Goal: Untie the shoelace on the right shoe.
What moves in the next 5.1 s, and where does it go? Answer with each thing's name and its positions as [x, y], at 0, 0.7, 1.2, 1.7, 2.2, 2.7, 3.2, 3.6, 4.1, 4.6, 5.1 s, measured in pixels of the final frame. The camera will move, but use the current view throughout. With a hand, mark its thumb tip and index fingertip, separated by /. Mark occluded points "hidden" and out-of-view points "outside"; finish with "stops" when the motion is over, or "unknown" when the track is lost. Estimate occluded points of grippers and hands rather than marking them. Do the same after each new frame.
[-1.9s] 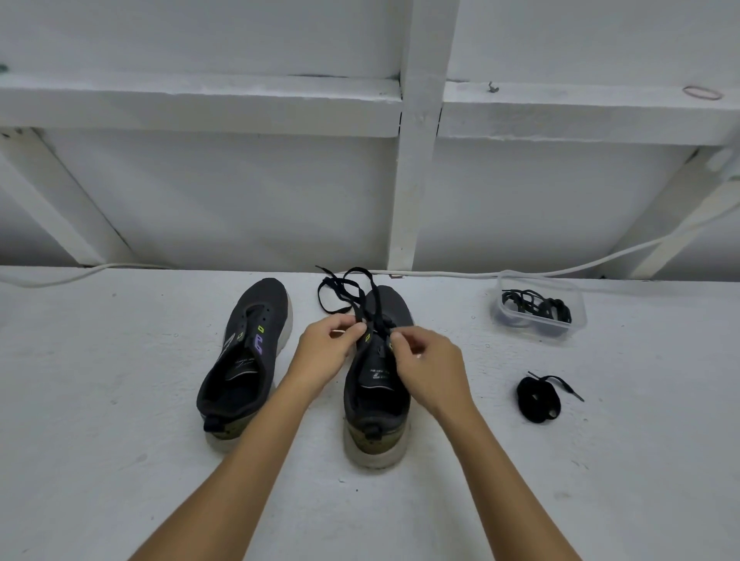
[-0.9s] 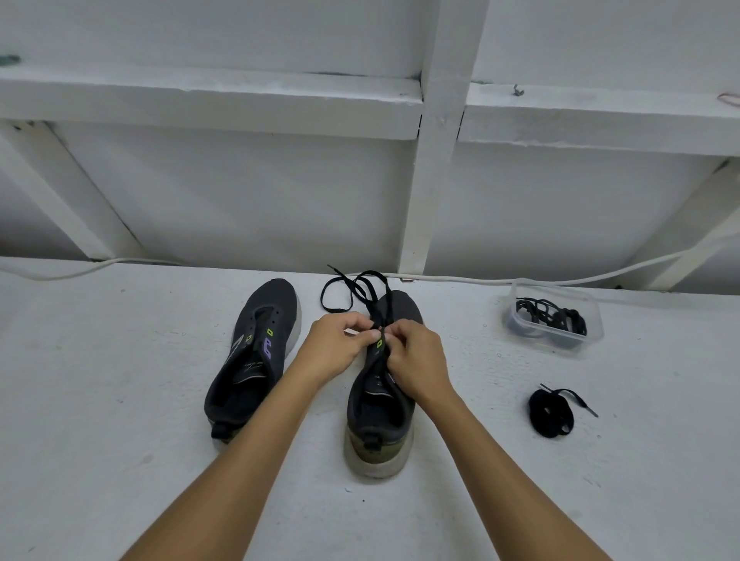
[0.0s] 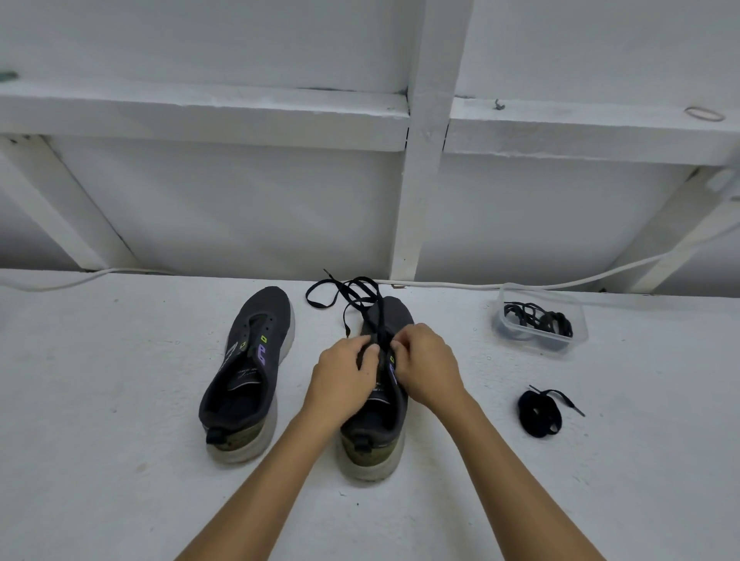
flat black shoelace: [363, 304] [365, 306] [367, 308] [368, 313] [374, 320] [379, 325] [384, 329] [383, 333] [390, 331] [402, 334] [414, 331]
left hand: [374, 344]/[374, 340] [362, 349]/[372, 362] [362, 350]/[365, 333] stops
right hand: [397, 339]/[395, 344] [402, 334]/[401, 337] [388, 337]/[390, 345] [401, 334]/[407, 341] [413, 331]/[415, 340] [413, 329]/[411, 337] [425, 318]/[422, 326] [403, 330]/[406, 345] [422, 322]/[420, 327] [408, 333]/[404, 344] [395, 337]/[397, 354]

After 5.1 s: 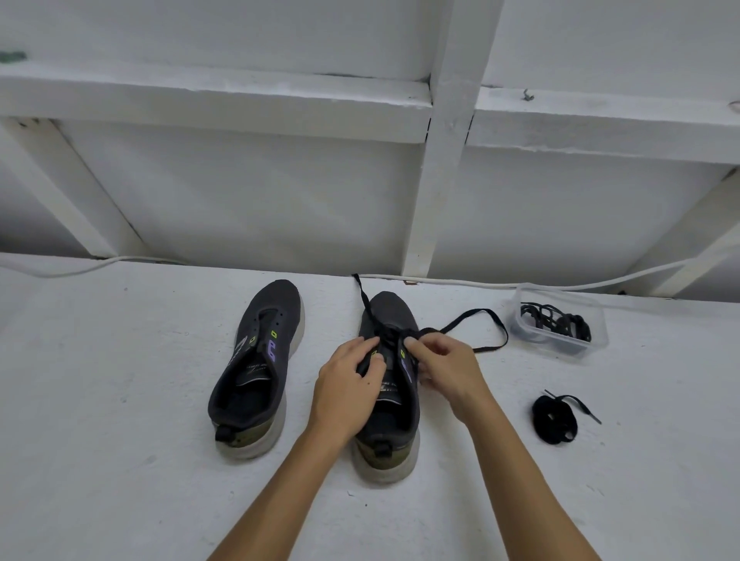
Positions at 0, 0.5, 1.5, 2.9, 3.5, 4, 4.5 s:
flat black shoelace: [428, 331] [432, 326] [439, 325] [433, 344] [430, 345] [425, 345] [414, 339]
left hand: [375, 352]/[379, 335] [383, 354]/[385, 333] [400, 337]/[400, 341] [379, 326]/[377, 329] [378, 311]/[377, 313] [371, 305]/[371, 309] [359, 307]/[359, 308]
right hand: [408, 337]/[410, 354] [411, 334]/[408, 352] [418, 344]/[417, 354] [402, 366]/[402, 348] [414, 370]/[398, 356] [404, 367]/[399, 354] [406, 365]/[390, 365]

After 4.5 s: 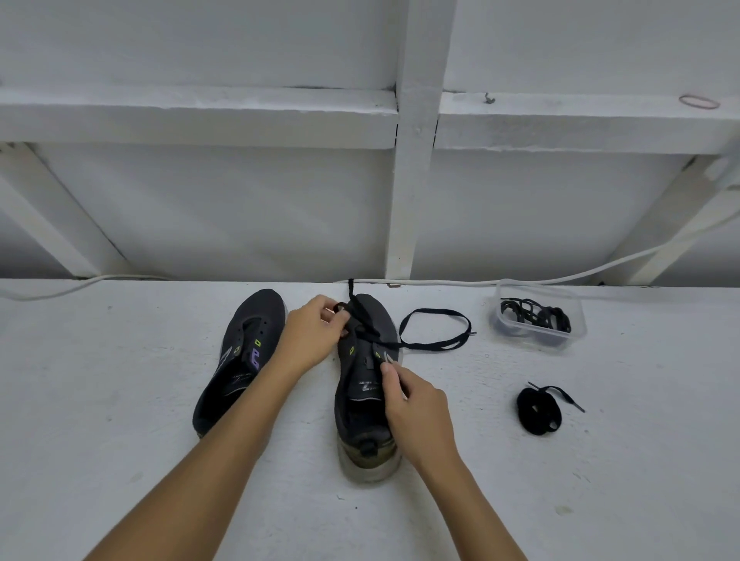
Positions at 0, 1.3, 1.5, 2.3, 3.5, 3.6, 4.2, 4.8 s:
flat black shoelace: [398, 340] [365, 325] [358, 320] [353, 313] stops
left hand: [342, 312]/[342, 312] [318, 286]/[318, 293] [307, 287]/[292, 281] [314, 295]/[321, 298] [313, 297]/[319, 304] [340, 314]/[343, 320] [340, 324]/[344, 324] [346, 327]/[348, 319]
right hand: [389, 365]/[373, 367] [385, 364]/[372, 386] [384, 364]/[375, 393] [385, 363]/[383, 402] [383, 361]/[383, 405] [384, 352]/[385, 405] [359, 331]/[357, 330] [359, 330]/[355, 334]

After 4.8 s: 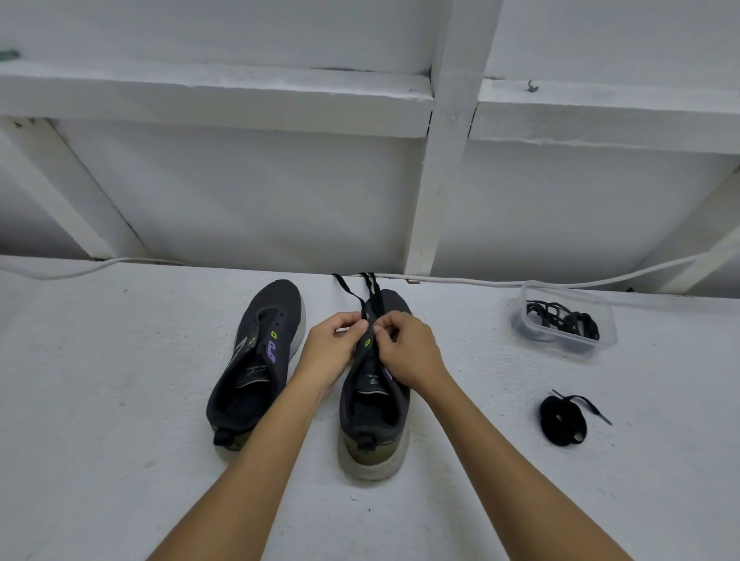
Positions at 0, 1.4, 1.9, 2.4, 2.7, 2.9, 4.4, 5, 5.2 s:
flat black shoelace: [370, 303] [372, 301] [418, 301] [400, 304] [404, 305] [402, 305] [429, 316] stops
left hand: [365, 322]/[367, 315] [378, 329]/[369, 312] [371, 345]/[368, 313] stops
right hand: [377, 327]/[373, 330] [394, 331]/[395, 328] [476, 289]/[468, 294] [439, 302]/[431, 309] [415, 350]/[406, 341] [404, 328]/[406, 339] [451, 317]/[464, 334] [416, 334]/[411, 322] [418, 327]/[414, 332]

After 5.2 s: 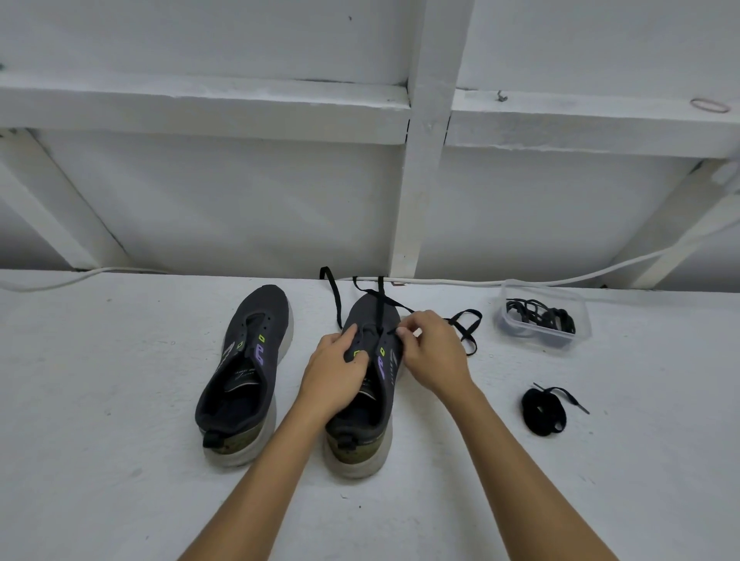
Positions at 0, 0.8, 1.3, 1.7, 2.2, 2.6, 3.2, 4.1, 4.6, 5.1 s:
left hand: [362, 346]/[354, 318] [360, 349]/[353, 320] [372, 337]/[377, 328] [376, 330]/[379, 334] [383, 329]/[390, 334] stops
right hand: [403, 327]/[399, 332] [452, 299]/[449, 304] [395, 338]/[394, 326] [390, 335]/[387, 328] [396, 339]/[392, 330] [396, 337]/[392, 332] [406, 329]/[398, 330] [400, 337]/[392, 331] [391, 340]/[392, 330] [398, 332]/[394, 333]

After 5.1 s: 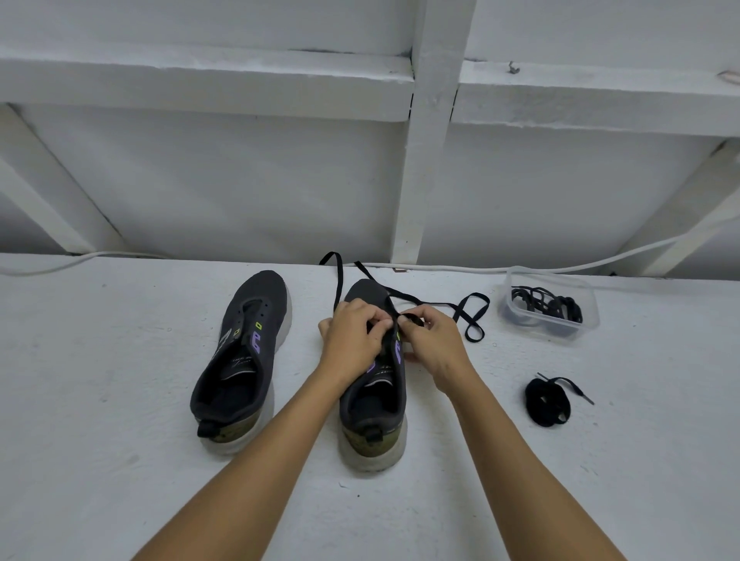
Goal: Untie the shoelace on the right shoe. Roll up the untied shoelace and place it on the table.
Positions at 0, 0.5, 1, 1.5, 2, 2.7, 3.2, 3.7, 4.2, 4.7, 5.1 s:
dark gray sneaker: [372, 374] [368, 375] [370, 374] [367, 375] [368, 373] [373, 376] [428, 455] stops
flat black shoelace: [416, 303] [412, 301] [414, 304] [412, 303] [413, 303] [421, 305] [481, 335] [525, 364] [556, 286] [539, 276] [509, 304]
left hand: [388, 318]/[392, 323] [388, 325]/[396, 325] [381, 322]/[388, 318] [377, 329]/[379, 320] [379, 317]/[383, 321] [385, 308]/[400, 285] [475, 346]/[490, 343] [506, 410]/[495, 436] [519, 370]/[522, 396] [508, 333]/[507, 357] [463, 276]/[448, 303]
right hand: [400, 320]/[395, 321] [398, 323]/[393, 323] [399, 325]/[392, 321] [394, 330]/[390, 336] [392, 323]/[387, 314] [423, 332]/[408, 325] [489, 380]/[458, 358] [533, 310]/[511, 316] [589, 255]/[523, 251] [737, 204]/[495, 249] [691, 216]/[458, 314]

